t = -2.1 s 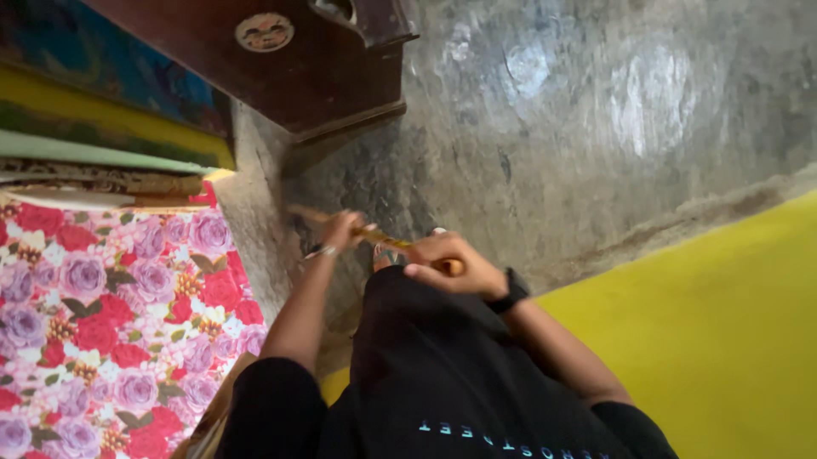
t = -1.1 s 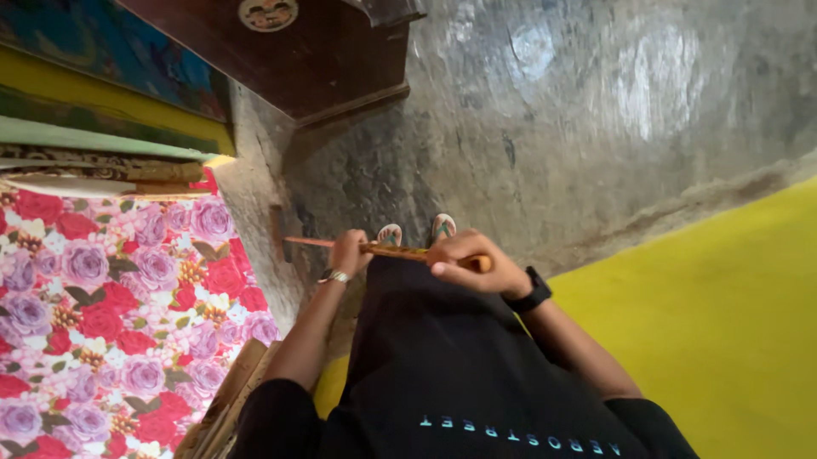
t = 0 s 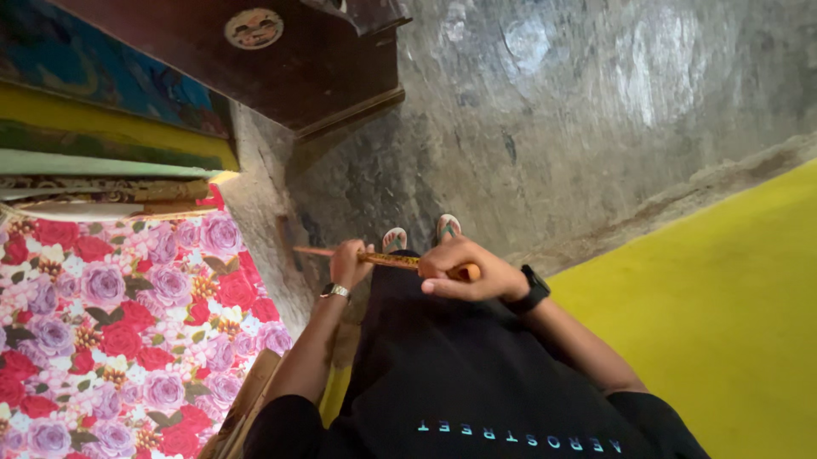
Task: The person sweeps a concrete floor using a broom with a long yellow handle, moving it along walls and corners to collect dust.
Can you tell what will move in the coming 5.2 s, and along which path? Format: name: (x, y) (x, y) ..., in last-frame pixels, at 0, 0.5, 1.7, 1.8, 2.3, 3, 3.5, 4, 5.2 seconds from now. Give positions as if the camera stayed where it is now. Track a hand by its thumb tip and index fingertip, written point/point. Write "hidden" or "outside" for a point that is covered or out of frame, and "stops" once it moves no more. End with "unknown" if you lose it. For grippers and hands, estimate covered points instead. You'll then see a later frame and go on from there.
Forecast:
broom with long yellow handle: (375, 258) (493, 213) (518, 187) (532, 185) (461, 237) (594, 198) (488, 236) (593, 192) (619, 85)
left hand: (377, 246)/(362, 255) (509, 199)/(495, 197) (522, 177)/(506, 171) (536, 174)/(517, 169) (437, 227)/(425, 231) (585, 189)/(568, 186) (460, 231)/(447, 235) (580, 187)/(565, 184) (591, 113)/(582, 104)
right hand: (422, 286)/(453, 282) (466, 281)/(500, 284) (516, 248)/(549, 256) (528, 265)/(566, 263) (580, 277)/(589, 270) (622, 293)/(658, 279) (602, 256)/(624, 259) (608, 262)/(644, 261) (656, 85)/(684, 102)

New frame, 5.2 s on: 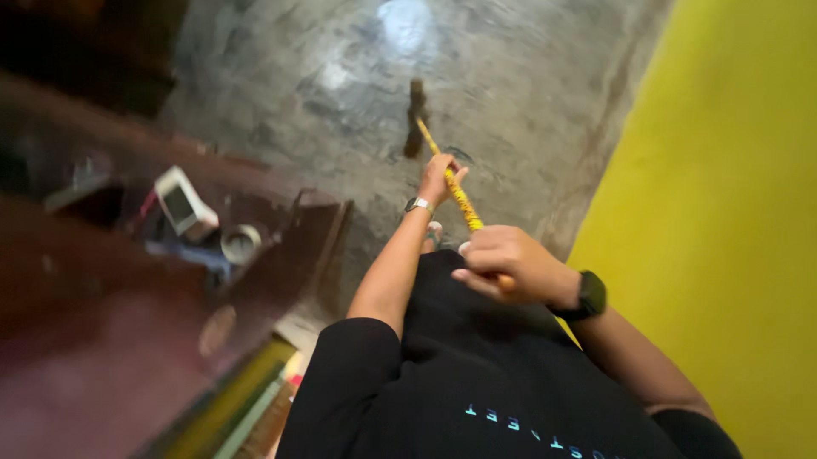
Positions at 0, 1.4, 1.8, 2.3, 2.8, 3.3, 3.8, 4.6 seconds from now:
broom with long yellow handle: (457, 191) (529, 313) (595, 440) (602, 355) (629, 270) (644, 371) (672, 233) (643, 309)
left hand: (468, 172)/(456, 172) (505, 278)/(508, 273) (555, 403)/(563, 394) (547, 340)/(557, 335) (585, 255)/(589, 249) (580, 371)/(591, 377) (625, 225)/(627, 220) (583, 313)/(584, 311)
right hand: (458, 278)/(487, 272) (539, 432)/(548, 438) outside (650, 427)/(656, 434) (685, 378)/(684, 377) (716, 368)/(735, 409) (712, 282)/(723, 307) (709, 318)/(725, 349)

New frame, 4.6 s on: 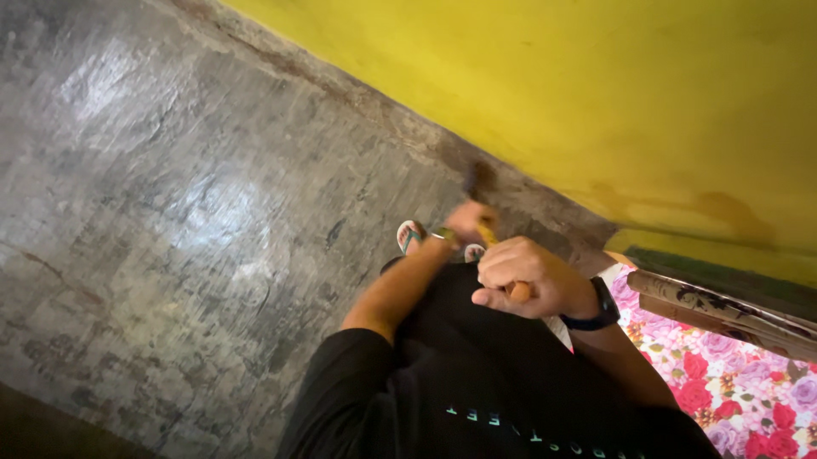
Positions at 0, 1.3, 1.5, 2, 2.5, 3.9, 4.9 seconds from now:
broom with long yellow handle: (485, 231) (435, 223) (392, 203) (490, 219) (506, 221) (425, 207) (387, 200)
left hand: (493, 234)/(491, 226) (434, 224)/(434, 218) (390, 195)/(383, 191) (469, 212)/(470, 201) (493, 216)/(490, 208) (427, 200)/(420, 192) (385, 191)/(381, 186)
right hand: (476, 298)/(511, 287) (466, 308)/(492, 293) (446, 276)/(458, 267) (539, 264)/(548, 270) (546, 246)/(557, 258) (522, 269)/(518, 270) (454, 259)/(460, 256)

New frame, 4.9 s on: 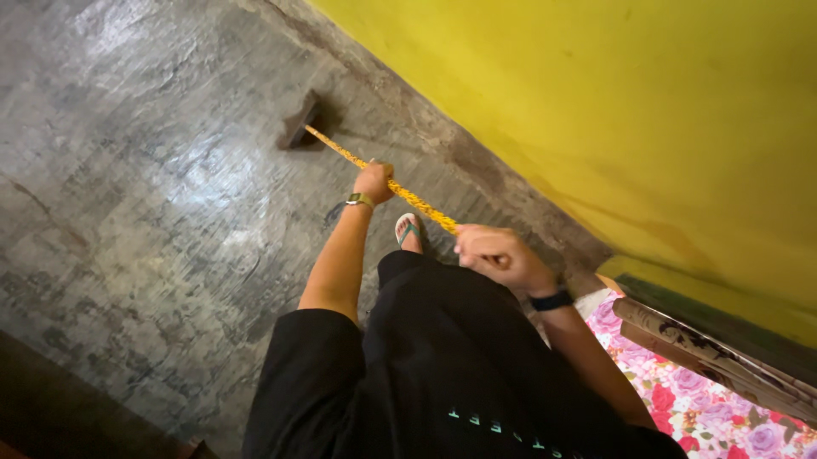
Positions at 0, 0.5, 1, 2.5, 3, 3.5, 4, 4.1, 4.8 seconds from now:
broom with long yellow handle: (400, 190) (547, 247) (423, 186) (414, 174) (514, 210) (382, 134) (476, 183) (501, 213) (318, 193)
left hand: (396, 180)/(393, 175) (542, 250)/(541, 239) (421, 183)/(418, 175) (413, 168)/(408, 163) (523, 236)/(527, 218) (386, 128)/(384, 122) (481, 187)/(481, 175) (509, 218)/(503, 206) (341, 173)/(330, 170)
right hand: (464, 261)/(469, 259) (604, 312)/(621, 321) (437, 257)/(450, 248) (488, 248)/(481, 242) (484, 236)/(522, 240) (399, 218)/(430, 206) (571, 264)/(588, 275) (555, 286)/(590, 292) (353, 292)/(378, 276)

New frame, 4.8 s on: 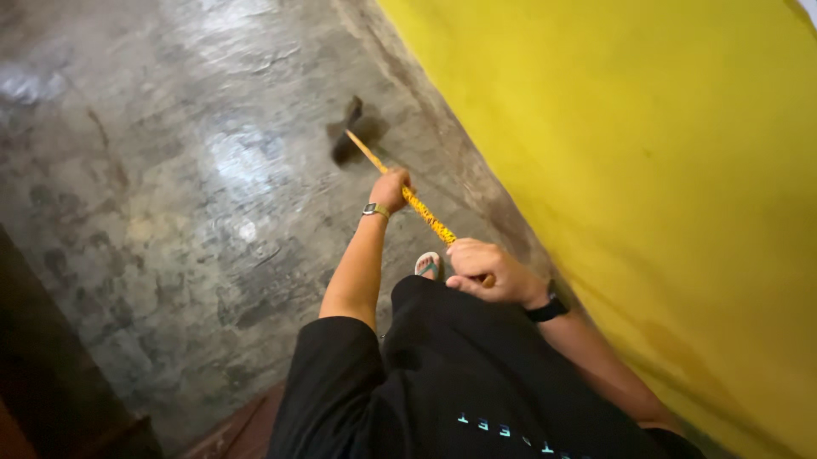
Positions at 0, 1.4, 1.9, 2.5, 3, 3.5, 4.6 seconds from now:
broom with long yellow handle: (412, 199) (467, 432) (422, 429) outside (437, 411) (386, 361) (376, 404)
left hand: (418, 192)/(409, 186) (456, 372)/(462, 385) (413, 369)/(418, 379) (413, 381)/(413, 389) (432, 358)/(434, 369) (377, 286)/(376, 298) (357, 334)/(361, 341)
right hand: (448, 286)/(474, 279) outside outside outside outside/(449, 457) outside outside

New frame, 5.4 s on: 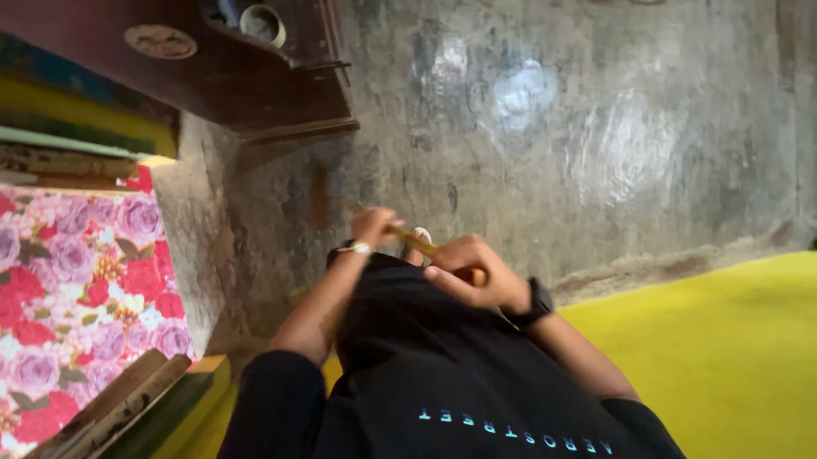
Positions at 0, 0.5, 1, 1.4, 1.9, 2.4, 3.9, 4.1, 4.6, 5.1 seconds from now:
broom with long yellow handle: (403, 235) (455, 230) (344, 231) (468, 219) (417, 246) (496, 235) (540, 221) (564, 236) (493, 251) (404, 224)
left hand: (404, 225)/(385, 227) (477, 217)/(458, 215) (349, 225)/(337, 226) (485, 217)/(472, 211) (411, 229)/(392, 237) (490, 228)/(476, 223) (541, 223)/(527, 214) (547, 242)/(545, 222) (485, 254)/(470, 235) (402, 217)/(385, 218)
right hand: (429, 276)/(464, 281) (428, 335)/(467, 320) (386, 258)/(410, 265) (431, 278)/(461, 283) (469, 311)/(501, 308) (521, 277)/(551, 288) (531, 286)/(569, 285) (587, 284)/(633, 294) (563, 302)/(572, 301) (474, 246)/(482, 254)

